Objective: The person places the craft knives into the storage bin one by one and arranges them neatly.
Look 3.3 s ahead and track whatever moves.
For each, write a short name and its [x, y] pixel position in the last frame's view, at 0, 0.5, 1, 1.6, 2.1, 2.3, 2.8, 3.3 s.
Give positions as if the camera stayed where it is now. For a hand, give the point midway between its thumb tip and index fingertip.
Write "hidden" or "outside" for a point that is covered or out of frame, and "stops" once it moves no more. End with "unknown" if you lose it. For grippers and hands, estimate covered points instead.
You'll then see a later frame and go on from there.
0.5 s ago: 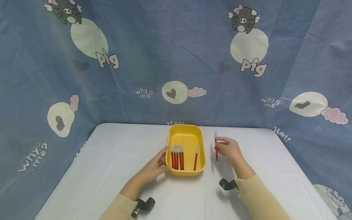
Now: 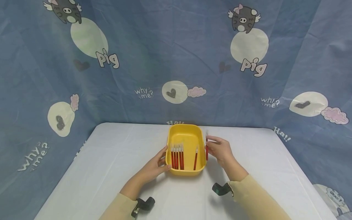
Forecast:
red craft knife with clear cap: [207, 147] [193, 149] [188, 153] [187, 155] [186, 156] stops
right hand: [201, 139] [187, 141] [183, 144] [181, 148] [180, 149] [181, 149] [181, 150] [181, 147]

